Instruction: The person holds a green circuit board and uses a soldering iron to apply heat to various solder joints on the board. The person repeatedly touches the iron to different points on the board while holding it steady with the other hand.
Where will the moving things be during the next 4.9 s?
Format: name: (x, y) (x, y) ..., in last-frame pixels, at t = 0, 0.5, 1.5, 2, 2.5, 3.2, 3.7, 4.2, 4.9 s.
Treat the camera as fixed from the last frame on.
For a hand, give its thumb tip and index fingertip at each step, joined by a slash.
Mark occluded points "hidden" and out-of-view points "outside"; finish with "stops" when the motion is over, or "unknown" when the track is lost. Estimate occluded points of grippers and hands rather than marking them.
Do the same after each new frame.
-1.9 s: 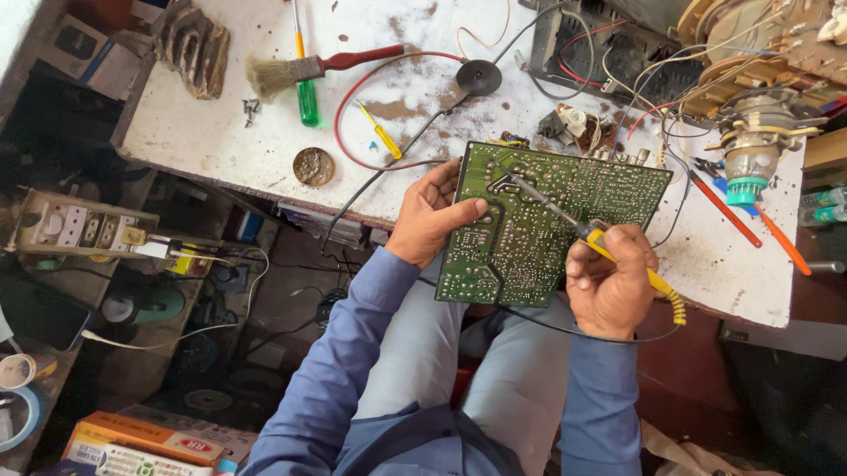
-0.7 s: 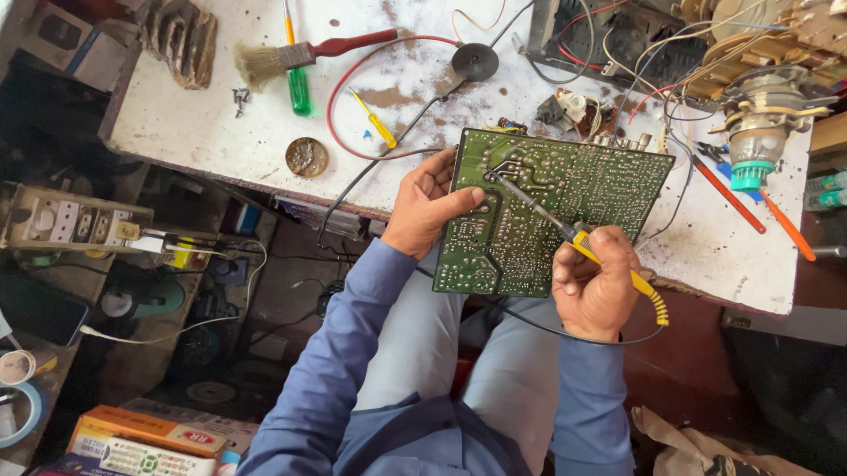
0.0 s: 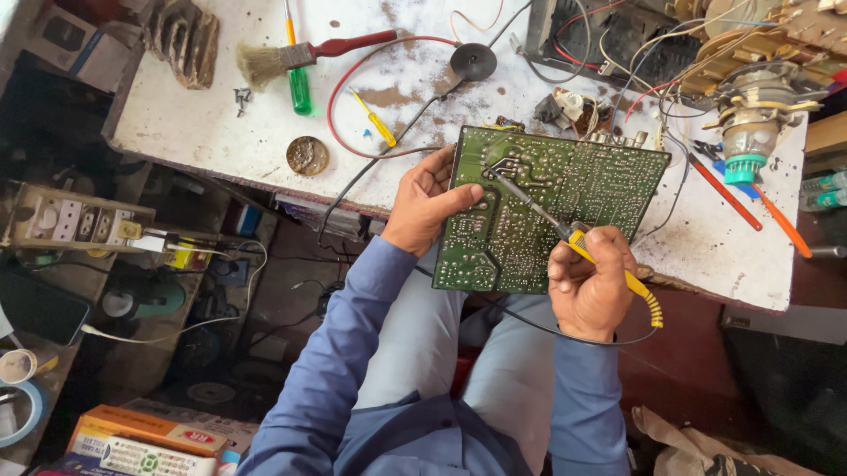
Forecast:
green circuit board: (544, 208) (544, 209) (544, 211) (546, 211) (549, 216) (550, 217) (546, 220) stops
yellow-handled soldering iron: (578, 241) (590, 249) (716, 330) (689, 336) (673, 320) (637, 328) (670, 310) (673, 299) (663, 294)
left hand: (476, 192)/(473, 146) (477, 194)/(474, 148) (470, 193)/(469, 153) (471, 191)/(471, 153) (480, 194)/(480, 156) (483, 195)/(482, 160) stops
right hand: (600, 234)/(588, 243) (613, 245)/(603, 250) (744, 335)/(722, 334) (716, 338)/(692, 340) (703, 326)/(683, 325) (650, 334)/(654, 323) (686, 316)/(686, 307) (689, 307)/(688, 295) (679, 300)/(679, 287)

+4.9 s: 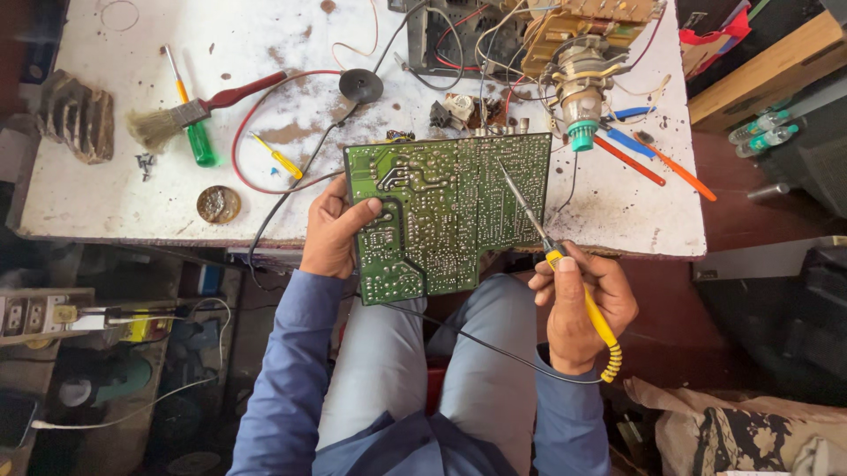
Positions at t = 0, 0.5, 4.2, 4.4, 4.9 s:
green circuit board: (447, 216) (447, 214) (423, 190) (436, 209) (451, 217)
yellow-handled soldering iron: (555, 259) (571, 269) (536, 341) (571, 336) outside
left hand: (376, 206)/(373, 170) (374, 205)/(371, 169) (340, 194)/(312, 165) (335, 203)/(317, 169) (338, 203)/(340, 168)
right hand: (568, 261)/(567, 250) (583, 271)/(582, 264) (552, 340)/(548, 329) (591, 339)/(579, 342) outside/(578, 469)

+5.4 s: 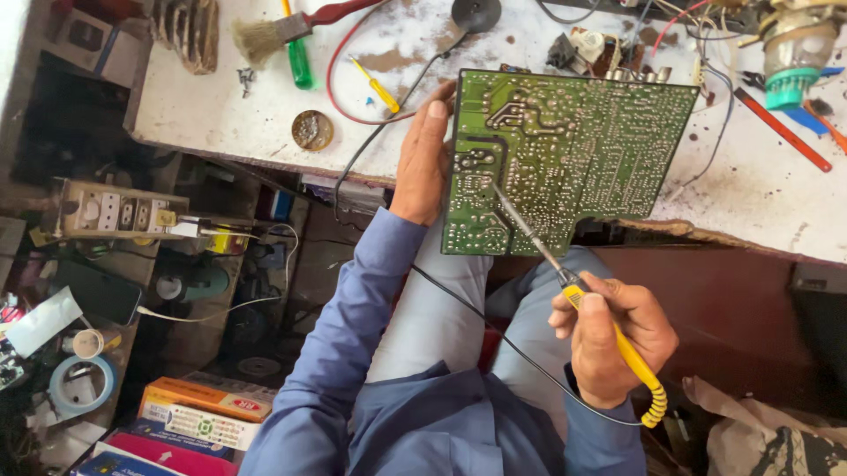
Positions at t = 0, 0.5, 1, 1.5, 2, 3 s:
green circuit board: (559, 161) (578, 159) (511, 143) (519, 147) (552, 154) (573, 174)
yellow-handled soldering iron: (574, 294) (396, 199) (338, 173) (337, 174) (393, 189) (667, 241)
left hand: (435, 112)/(456, 87) (460, 122)/(468, 95) (351, 152)/(418, 100) (353, 163)/(417, 119) (426, 128)/(450, 94) (476, 117)/(492, 95)
right hand: (597, 296)/(593, 283) (404, 199)/(407, 185) (329, 169)/(337, 157) (326, 171)/(336, 162) (407, 190)/(409, 179) (699, 242)/(681, 246)

